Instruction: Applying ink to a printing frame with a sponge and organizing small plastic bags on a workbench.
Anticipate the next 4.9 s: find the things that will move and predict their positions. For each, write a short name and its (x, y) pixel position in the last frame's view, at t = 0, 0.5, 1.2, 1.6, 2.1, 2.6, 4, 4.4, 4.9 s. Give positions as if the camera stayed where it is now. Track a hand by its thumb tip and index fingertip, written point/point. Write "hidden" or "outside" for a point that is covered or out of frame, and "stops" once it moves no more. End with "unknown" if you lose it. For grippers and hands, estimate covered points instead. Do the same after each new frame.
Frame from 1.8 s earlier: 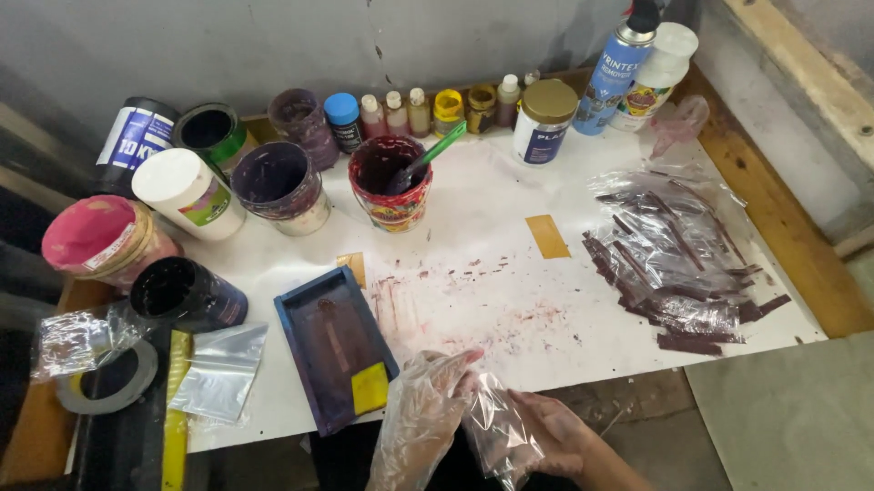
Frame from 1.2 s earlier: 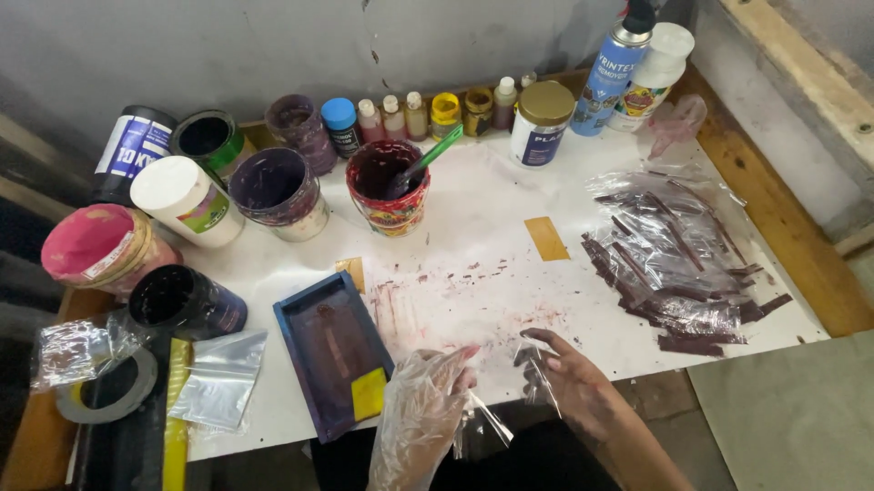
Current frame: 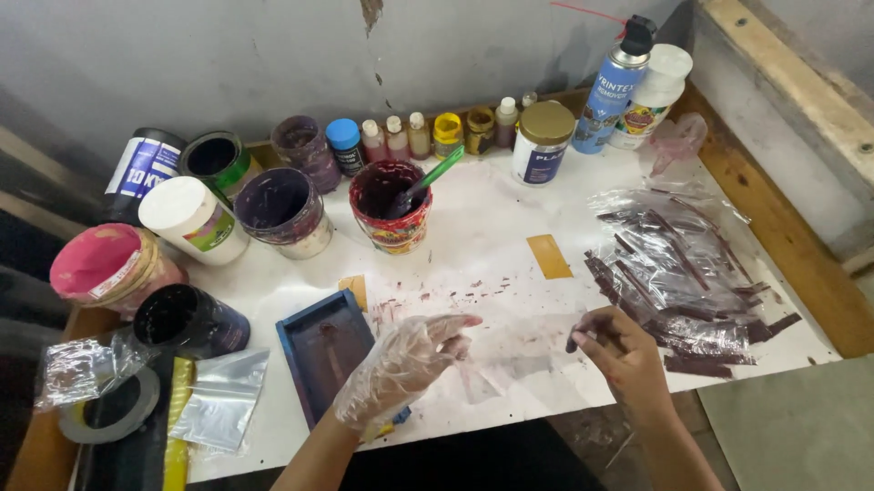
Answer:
clear plastic strip: (512, 352) (531, 366) (489, 354) (487, 338) (481, 328) (482, 330) (472, 322) stops
left hand: (466, 342)/(480, 324) (489, 398)/(490, 349) (440, 345)/(435, 326) (425, 304)/(424, 311) (415, 311)/(421, 304) (410, 303)/(415, 295) (392, 350)/(382, 325) (324, 391)/(285, 384) (314, 415)/(306, 391)
right hand: (574, 340)/(577, 331) (604, 337)/(604, 332) (580, 323)/(584, 301) (559, 316)/(559, 302) (559, 302)/(557, 295) (558, 291)/(558, 283) (567, 335)/(567, 313) stops

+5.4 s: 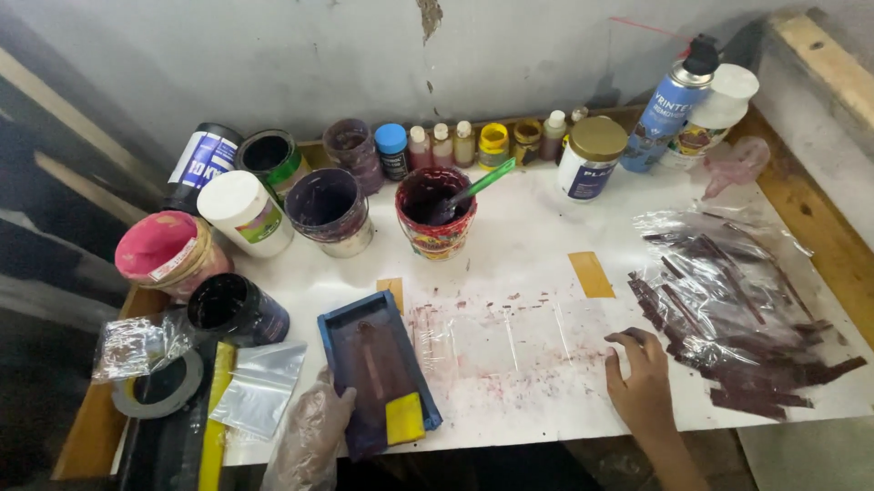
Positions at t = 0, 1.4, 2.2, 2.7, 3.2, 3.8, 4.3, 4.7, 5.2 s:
blue screen printing frame: (377, 372) (429, 343) stops
yellow sponge squeegee: (404, 417) (404, 417) (404, 417) (430, 391) (430, 380) (430, 373) (430, 368) (424, 363) (432, 358)
left hand: (352, 391)/(328, 369) (406, 355)/(388, 334) stops
right hand: (611, 356)/(610, 339) (611, 356)/(609, 340) (668, 276)/(727, 228) (458, 435)/(452, 396) (478, 410)/(467, 386) (476, 404)/(466, 382) (473, 396)/(462, 373) (458, 386)/(450, 367) (467, 385)/(458, 361)

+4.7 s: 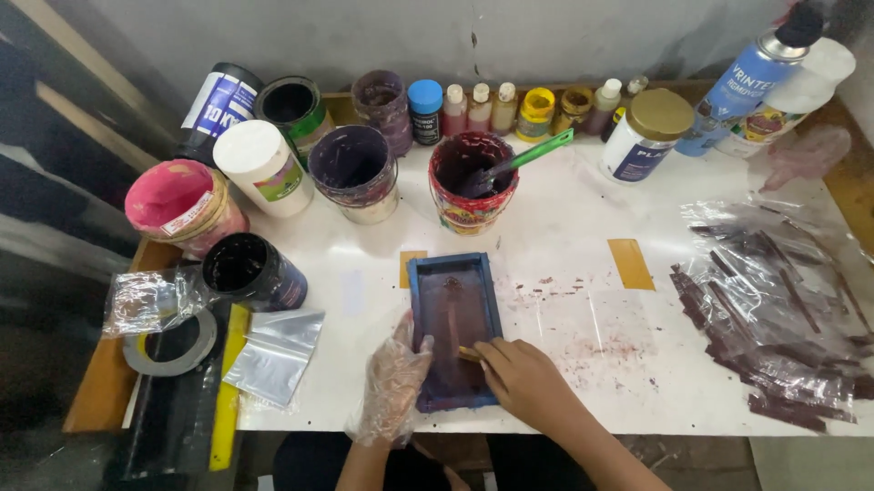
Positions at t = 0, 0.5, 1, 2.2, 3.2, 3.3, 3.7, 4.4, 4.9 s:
yellow sponge squeegee: (471, 355) (477, 350) (475, 350) (476, 356) (476, 358) (476, 358) (473, 353) (464, 295) (456, 276)
left hand: (428, 336)/(406, 308) (429, 332)/(409, 305) (426, 333)/(404, 308) (427, 333)/(405, 307) (426, 333)/(406, 308) (428, 333)/(405, 308) (464, 379)/(418, 318) (472, 389)/(420, 316) (468, 391)/(419, 313)
right hand: (483, 369)/(475, 348) (491, 368)/(483, 342) (492, 369)/(484, 344) (498, 376)/(491, 353) (497, 377)/(490, 355) (496, 375)/(489, 354) (488, 373)/(480, 348) (475, 303)/(470, 291) (466, 280)/(459, 276)

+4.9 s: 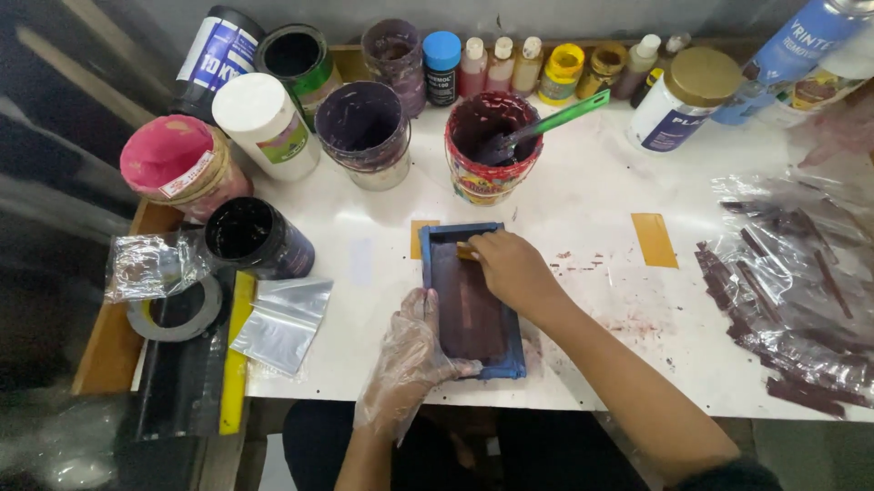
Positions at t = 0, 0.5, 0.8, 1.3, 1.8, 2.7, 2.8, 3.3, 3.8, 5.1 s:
yellow sponge squeegee: (467, 250) (465, 274) (469, 307) (471, 292) (471, 294) (476, 328) (476, 328) (477, 301) (469, 297) (475, 310)
left hand: (477, 368)/(428, 287) (475, 369)/(428, 289) (475, 369)/(430, 292) (473, 369)/(430, 292) (476, 368)/(431, 293) (473, 370)/(431, 291) (473, 371)/(431, 290) (477, 372)/(431, 296) (476, 372)/(430, 294) (438, 303)/(429, 266)
right hand: (478, 254)/(471, 250) (492, 282)/(467, 275) (493, 313)/(468, 305) (497, 299)/(476, 288) (483, 317)/(471, 302) (492, 343)/(479, 327) (494, 340)/(480, 327) (492, 310)/(484, 299) (492, 305)/(472, 293) (493, 329)/(478, 312)

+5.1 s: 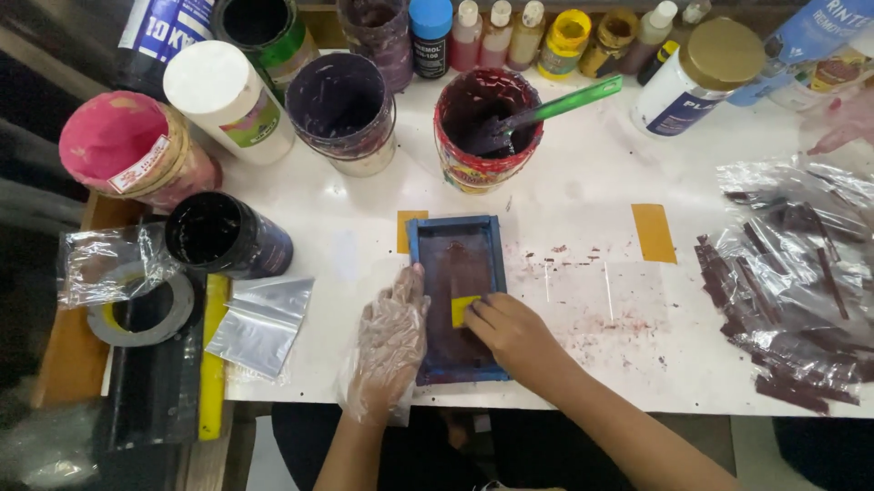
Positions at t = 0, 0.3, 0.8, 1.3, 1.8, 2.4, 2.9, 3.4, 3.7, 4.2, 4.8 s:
yellow sponge squeegee: (464, 311) (465, 325) (458, 267) (460, 276) (468, 335) (467, 296) (466, 327) (449, 290) (455, 353) (469, 258) (466, 266)
right hand: (482, 331)/(467, 314) (497, 335)/(466, 325) (472, 282)/(462, 271) (495, 276)/(471, 275) (485, 349)/(472, 341) (482, 318)/(468, 304) (497, 326)/(473, 321) (486, 296)/(457, 292) (496, 350)/(459, 348) (477, 267)/(475, 259) (477, 274)/(467, 266)

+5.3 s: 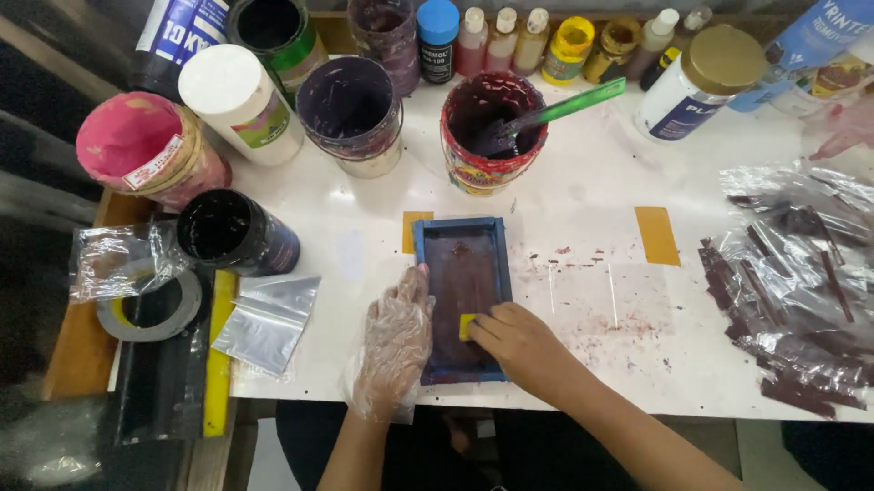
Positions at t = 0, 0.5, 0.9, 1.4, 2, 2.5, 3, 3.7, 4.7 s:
yellow sponge squeegee: (468, 326) (464, 287) (468, 340) (459, 295) (466, 321) (470, 313) (468, 313) (470, 338) (463, 310)
right hand: (485, 335)/(469, 332) (490, 291)/(470, 287) (481, 350)/(468, 344) (490, 294)/(464, 295) (493, 322)/(473, 320) (482, 327)/(470, 316) (493, 316)/(473, 312) (498, 343)/(473, 337) (475, 317)/(474, 315)

